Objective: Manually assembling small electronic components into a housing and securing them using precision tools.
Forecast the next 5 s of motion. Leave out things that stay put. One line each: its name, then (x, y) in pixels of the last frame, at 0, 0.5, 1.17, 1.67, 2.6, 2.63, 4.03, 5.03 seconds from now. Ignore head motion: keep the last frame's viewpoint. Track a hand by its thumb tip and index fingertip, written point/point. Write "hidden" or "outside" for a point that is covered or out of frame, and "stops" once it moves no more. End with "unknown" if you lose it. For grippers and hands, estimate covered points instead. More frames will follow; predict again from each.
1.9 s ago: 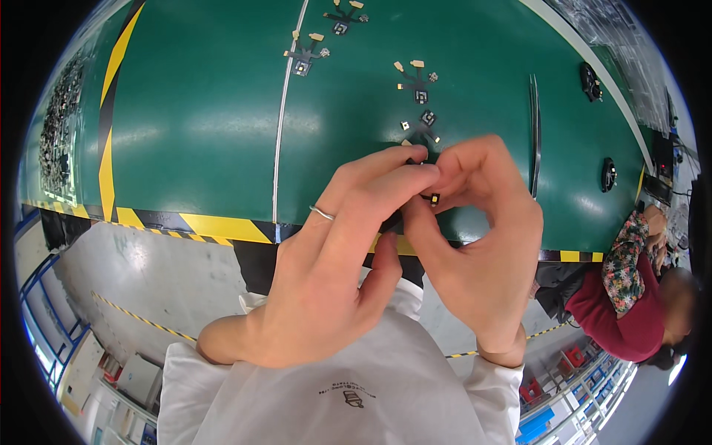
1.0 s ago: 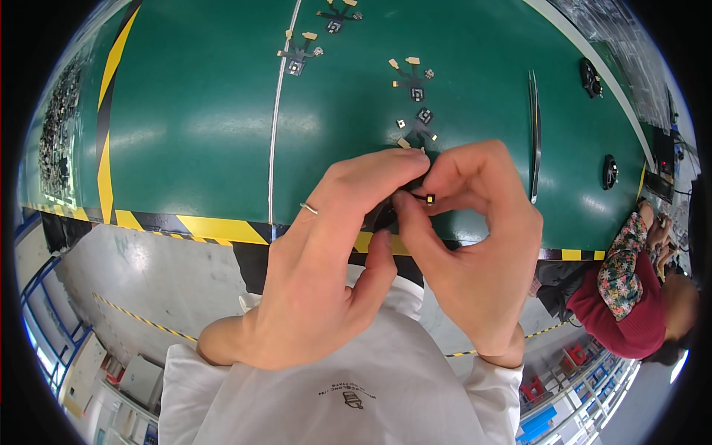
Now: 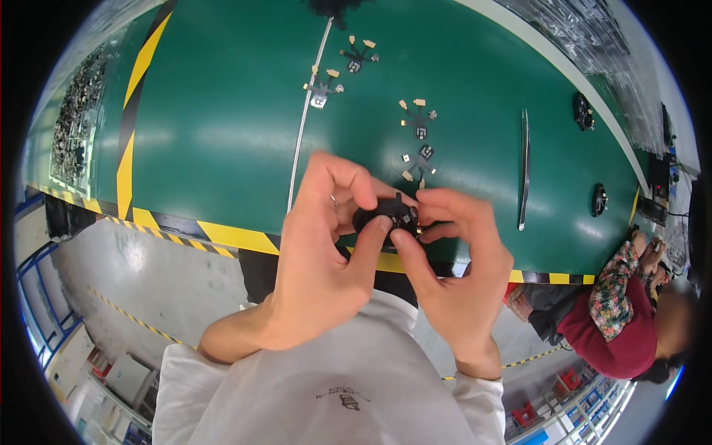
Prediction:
black round watch housing: (386, 217) (403, 226) (584, 179) stops
black flex cable with gold connectors: (408, 221) (429, 227) hidden hidden hidden hidden hidden hidden
left hand: (373, 223)/(364, 193) (389, 236)/(415, 189) (344, 65)/(374, 42) outside unknown
right hand: (400, 234)/(423, 195) (411, 237)/(443, 195) (627, 98)/(633, 90) (596, 15)/(601, 18) outside outside outside outside

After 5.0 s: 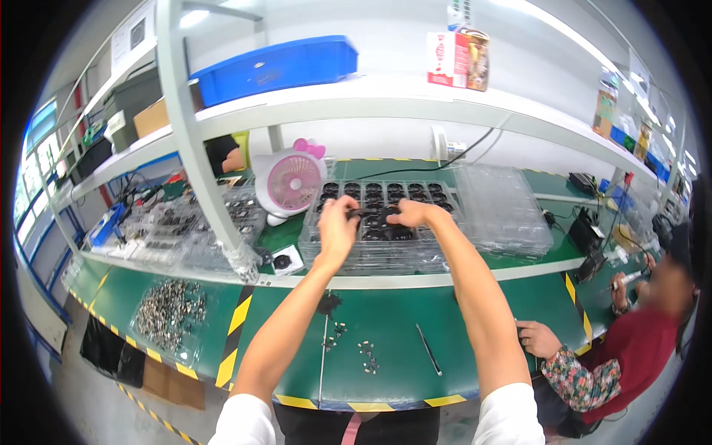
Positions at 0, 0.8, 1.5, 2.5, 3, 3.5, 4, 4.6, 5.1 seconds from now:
black round watch housing: hidden hidden hidden (351, 381) (360, 388) (375, 388) stops
black round watch housing: hidden (426, 257) (431, 298) stops
black round watch housing: hidden (383, 287) (383, 313) (388, 322) stops
pair of black watch housings: hidden (406, 240) (399, 290) stops
pair of black watch housings: hidden (374, 271) (381, 296) stops
black flex cable with gold connectors: (370, 365) (370, 365) (370, 365) (383, 389) (388, 404) (393, 386) (378, 381) stops
left hand: (356, 219)/(353, 207) (375, 274)/(369, 270) (383, 315)/(377, 305) (345, 387)/(341, 364) (357, 403)/(355, 369) (371, 400)/(372, 369) stops
right hand: (386, 223)/(396, 213) (418, 252)/(425, 247) (434, 289)/(438, 289) (385, 419)/(384, 395) (392, 421)/(390, 410) (400, 383)/(397, 378) (389, 389)/(388, 369) (386, 387)/(382, 368) (386, 387)/(379, 375)

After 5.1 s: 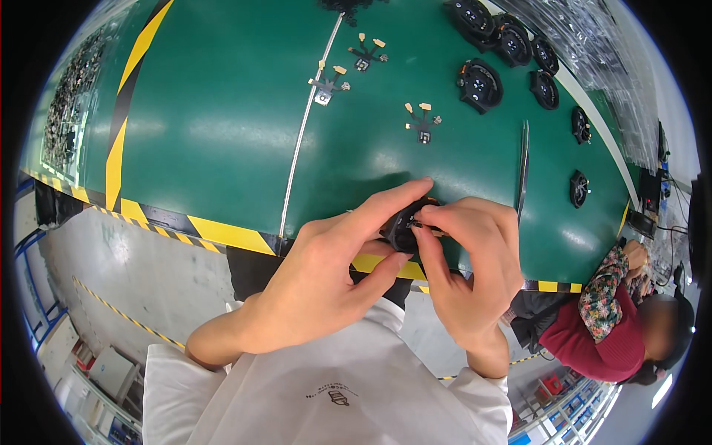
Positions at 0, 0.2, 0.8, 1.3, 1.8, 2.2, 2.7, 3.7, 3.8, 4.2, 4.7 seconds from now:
black round watch housing: (578, 188) (578, 188) (578, 188) (578, 188) (578, 188) (578, 188) (592, 183) (603, 195) stops
black round watch housing: (409, 227) (411, 229) (413, 228) (557, 237) (584, 223) (587, 221) (589, 222) (595, 225) stops
black round watch housing: (544, 89) (544, 89) (544, 89) (544, 89) (544, 89) (544, 89) (544, 89) (392, 221) (362, 215) (366, 212) (373, 220)
black flex cable with gold connectors: (423, 123) (423, 123) (423, 123) (423, 123) (423, 123) (423, 123) (423, 123) (423, 123) (423, 123) (417, 189) (427, 271)
left hand: (391, 262)/(419, 186) (390, 261)/(420, 188) (395, 261)/(410, 164) (401, 256)/(424, 235) (383, 256)/(404, 245) (381, 252)/(404, 248) (384, 254)/(408, 252) (398, 235)/(401, 184) (372, 216)/(373, 176) (357, 209)/(370, 169) (366, 221)/(386, 179)
right hand: (424, 224)/(434, 209) (423, 226)/(439, 202) (423, 228)/(432, 160) (559, 240)/(594, 212) (594, 239)/(601, 232) (585, 245)/(590, 226) (587, 192)/(593, 183) (410, 247)/(440, 211) (419, 214)/(440, 181) (422, 243)/(428, 208) (423, 281)/(431, 279)

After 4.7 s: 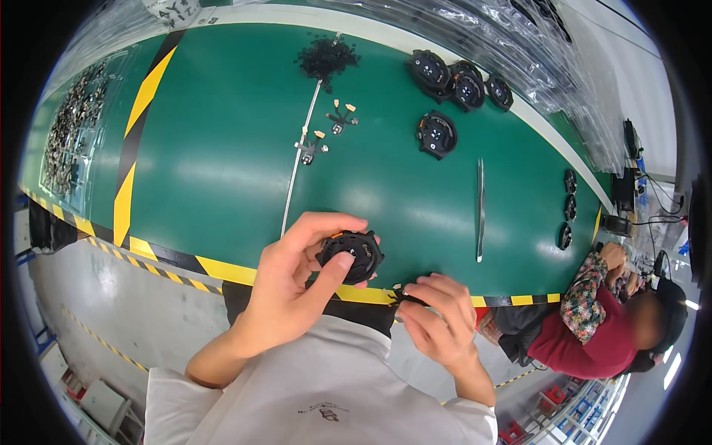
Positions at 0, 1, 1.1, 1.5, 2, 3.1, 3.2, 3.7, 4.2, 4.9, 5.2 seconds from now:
black round watch housing: (352, 257) (362, 261) (361, 260) (348, 260) (368, 227) (416, 171) (418, 173) (415, 174) stops
black flex cable with gold connectors: (402, 297) (396, 274) (410, 274) (418, 265) hidden (435, 179) (433, 179) (429, 179) (425, 176) (420, 174) (418, 169)
left hand: (346, 259)/(360, 224) (373, 282)/(378, 265) (376, 285)/(380, 245) (359, 288)/(359, 228) (377, 255)/(386, 175) (402, 219)/(416, 154) (403, 218)/(416, 156) (402, 220)/(412, 160) (397, 216)/(414, 153) (395, 214)/(413, 151) (394, 211)/(410, 146)
right hand: (401, 306)/(406, 303) (396, 276)/(404, 268) (414, 276)/(420, 267) (416, 257)/(422, 247) (427, 171)/(426, 160) (423, 193)/(432, 168) (421, 193)/(432, 168) (416, 192)/(430, 171) (413, 186)/(428, 163) (410, 182)/(427, 163) (408, 180)/(426, 156)

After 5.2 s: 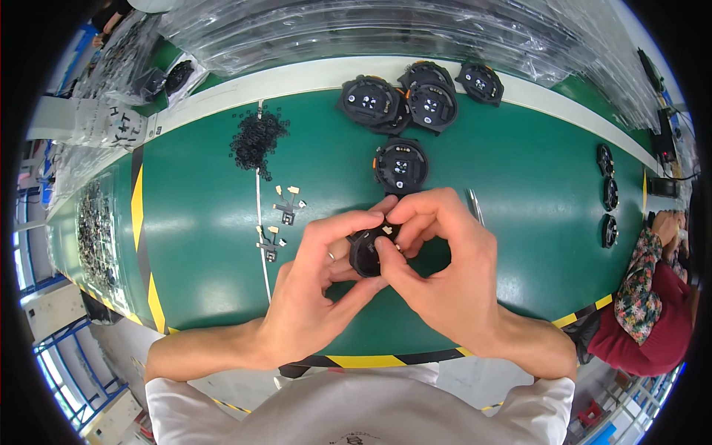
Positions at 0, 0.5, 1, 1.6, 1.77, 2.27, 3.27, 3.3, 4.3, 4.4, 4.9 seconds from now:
black round watch housing: (370, 250) (370, 258) (358, 270) (543, 237) (577, 215) (587, 200) stops
black round watch housing: (400, 166) (400, 166) (400, 166) (400, 166) (400, 166) (400, 166) hidden hidden (414, 289) (417, 287) (416, 277)
black flex cable with gold connectors: (269, 245) (269, 245) (269, 245) (269, 245) (269, 245) (269, 245) (269, 245) (269, 245) (417, 352) (418, 353) (413, 328)
left hand: (377, 282)/(370, 215) (377, 264)/(385, 224) (371, 262)/(379, 239) (402, 307)/(418, 293) (403, 312)/(415, 311) (391, 314)/(405, 316) (407, 366)/(415, 352) (407, 376)/(415, 362) (388, 331)/(429, 256) (389, 330)/(433, 258) (385, 319)/(421, 250)
right hand: (386, 245)/(394, 218) (398, 252)/(403, 224) (387, 264)/(386, 229) (549, 234)/(566, 211) (579, 216)/(589, 198) (600, 194)/(603, 161) (424, 243)/(402, 242) (385, 247)/(360, 243) (438, 351)/(433, 351) (437, 350)/(434, 351) (453, 356)/(461, 351)

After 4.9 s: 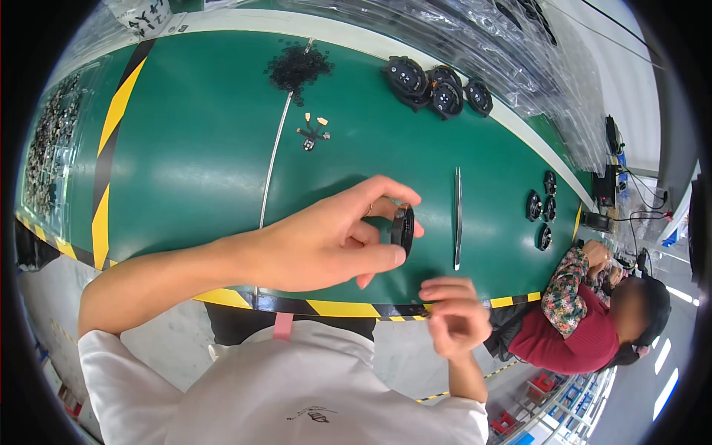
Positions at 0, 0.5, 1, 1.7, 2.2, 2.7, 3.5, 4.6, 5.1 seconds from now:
black round watch housing: (403, 230) (386, 177) (380, 179) (376, 185) (374, 185) (372, 185) (369, 182) (365, 181) (363, 205)
black flex cable with gold connectors: (413, 265) (452, 182) (482, 182) (409, 180) (406, 176) (405, 175) (402, 171) (403, 175) (390, 215)
left hand: (383, 257)/(421, 201) (380, 137)/(416, 180) (377, 132)/(408, 174) (382, 135)/(396, 189) (384, 139)/(393, 190) (377, 142)/(390, 176) (370, 135)/(391, 170) (377, 183)/(386, 194) (360, 207)/(371, 211)
right hand: (426, 310)/(436, 304) (449, 169)/(445, 156) (475, 180)/(465, 166) (395, 196)/(406, 160) (391, 192)/(403, 157) (386, 185)/(398, 156) (388, 180)/(401, 153) (386, 179)/(402, 144) (401, 224)/(385, 179)

